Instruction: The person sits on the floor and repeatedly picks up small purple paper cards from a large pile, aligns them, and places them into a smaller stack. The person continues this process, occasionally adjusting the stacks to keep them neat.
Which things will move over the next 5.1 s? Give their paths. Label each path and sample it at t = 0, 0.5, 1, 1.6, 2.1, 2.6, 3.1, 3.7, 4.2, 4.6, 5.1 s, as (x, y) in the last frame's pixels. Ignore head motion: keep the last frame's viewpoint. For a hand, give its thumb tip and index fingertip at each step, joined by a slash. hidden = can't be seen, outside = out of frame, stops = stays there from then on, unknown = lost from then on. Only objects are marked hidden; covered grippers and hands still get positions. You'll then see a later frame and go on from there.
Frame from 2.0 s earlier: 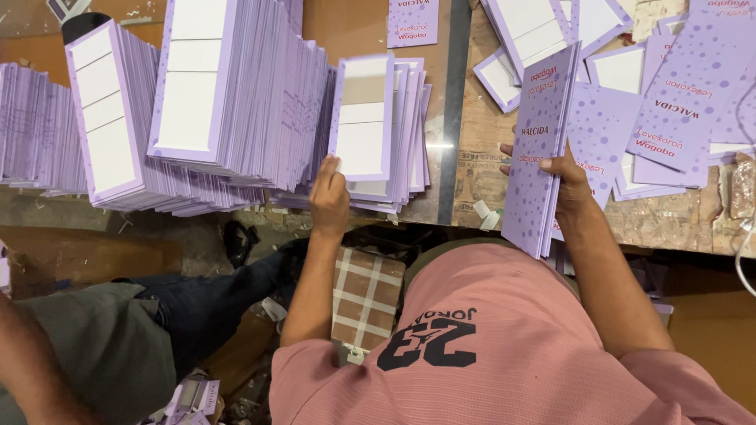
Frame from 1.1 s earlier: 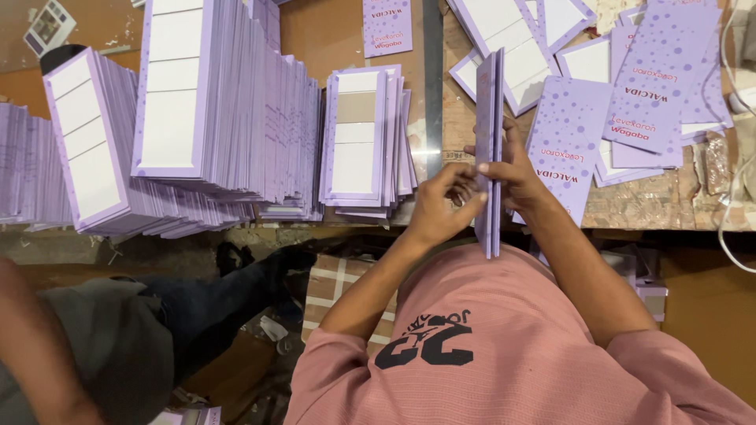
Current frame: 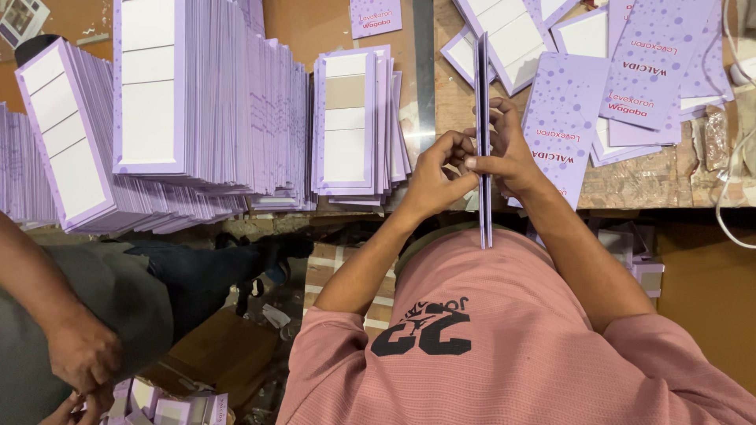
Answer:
thin bunch of purple cards: (483, 139) (479, 140) (507, 133) (496, 139) (490, 134) (496, 133) (518, 136) (504, 144) (481, 139) (479, 141) (472, 147)
purple card with brown band: hidden hidden (445, 134) (347, 129) (350, 130) (350, 130) hidden hidden hidden hidden hidden
purple card with brown band: hidden hidden hidden hidden hidden (448, 135) (355, 82) (348, 119) stops
left hand: (475, 172)/(470, 154) (476, 175)/(466, 146) (427, 157)/(416, 130) (333, 125)/(309, 102) (486, 170)/(472, 117) (435, 127)/(429, 108) (333, 115)/(326, 115) (326, 145)/(330, 135) (480, 189)/(463, 153) (481, 193)/(462, 157) (473, 196)/(461, 155)
right hand: (472, 164)/(488, 101) (468, 164)/(489, 101) (509, 152)/(502, 97) (506, 151)/(473, 112) (484, 156)/(492, 101) (490, 162)/(498, 96) (525, 145)/(499, 100) (511, 152)/(483, 112) (481, 158)/(478, 104) (471, 166)/(478, 110) (468, 174)/(477, 111)

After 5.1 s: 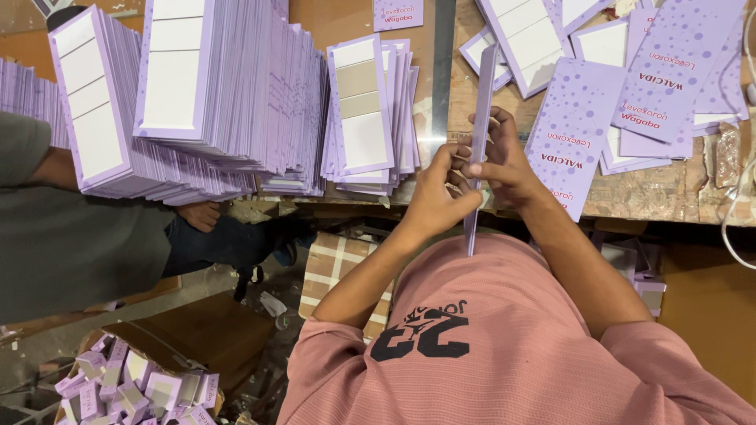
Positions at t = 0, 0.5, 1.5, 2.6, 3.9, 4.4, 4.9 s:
thin bunch of purple cards: (480, 144) (471, 149) (507, 141) (395, 144) hidden hidden hidden
small stack of purple cards: (392, 123) (392, 123) (392, 123) (392, 123) (393, 117) (392, 116) (393, 107)
purple card with white panels: hidden hidden (353, 125) (329, 113) hidden hidden hidden
left hand: (478, 193)/(468, 151) (470, 190)/(466, 154) (337, 127)/(315, 104) (349, 149)/(347, 144) (355, 95)/(359, 119) (359, 105)/(344, 131) (360, 90)/(347, 112)
right hand: (474, 171)/(487, 110) (467, 179)/(477, 112) (532, 138)/(483, 107) (433, 138)/(421, 107) (392, 134)/(411, 138) (397, 133)/(411, 138) (399, 121)/(415, 125)

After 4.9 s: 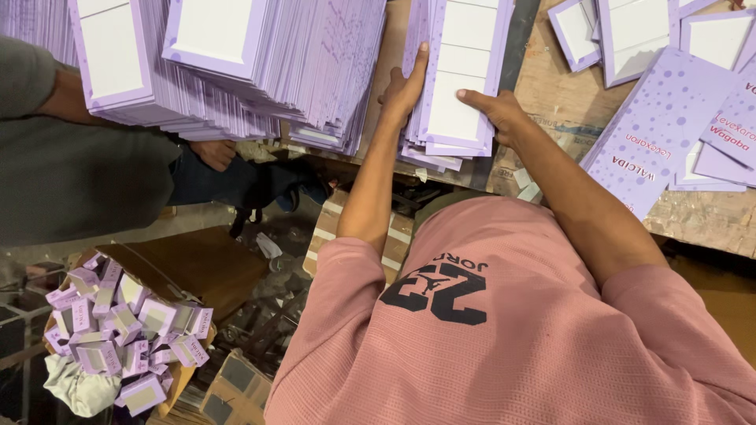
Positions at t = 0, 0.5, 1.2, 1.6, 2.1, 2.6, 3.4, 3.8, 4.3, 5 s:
small stack of purple cards: (457, 77) (461, 77) (463, 69) (470, 68) (476, 78) (474, 91) (486, 99) (497, 86) (491, 82) (480, 90)
left hand: (427, 50)/(399, 72) (435, 47)/(406, 65) (418, 40)/(420, 66) (440, 50)/(428, 76) (485, 106)/(418, 65) (482, 131)/(415, 84) (519, 150)/(463, 87) (526, 138)/(455, 89) (528, 116)/(462, 70) (501, 120)/(443, 77)
right hand: (462, 95)/(473, 101) (468, 91)/(473, 95) (472, 91)/(480, 97) (479, 92)/(476, 95) (490, 104)/(472, 118) (481, 131)/(492, 162) (485, 108)/(491, 101) (488, 95)/(491, 90) (493, 56)/(498, 49) (532, 55)/(521, 84)

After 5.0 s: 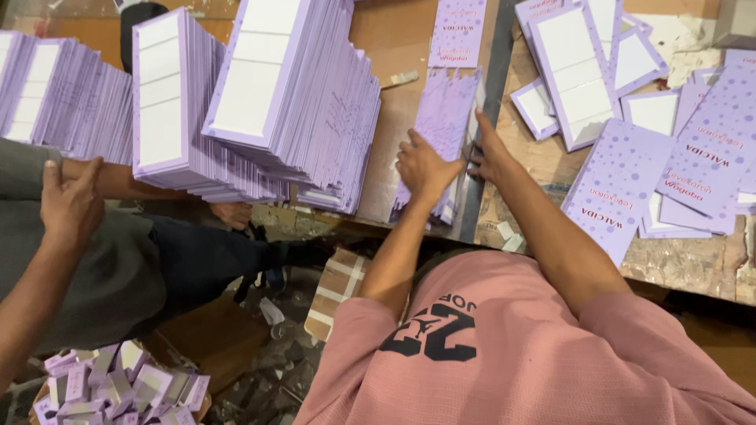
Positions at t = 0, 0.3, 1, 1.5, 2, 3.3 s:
left hand: (458, 163)/(406, 131) (443, 173)/(391, 142) (434, 190)/(380, 123) (429, 191)/(392, 123) (430, 191)/(382, 120) (485, 142)/(448, 88)
right hand: (480, 110)/(478, 134) (469, 126)/(439, 133) (452, 173)/(459, 99) (442, 188)/(456, 110) (441, 189)/(462, 102) (440, 182)/(452, 100)

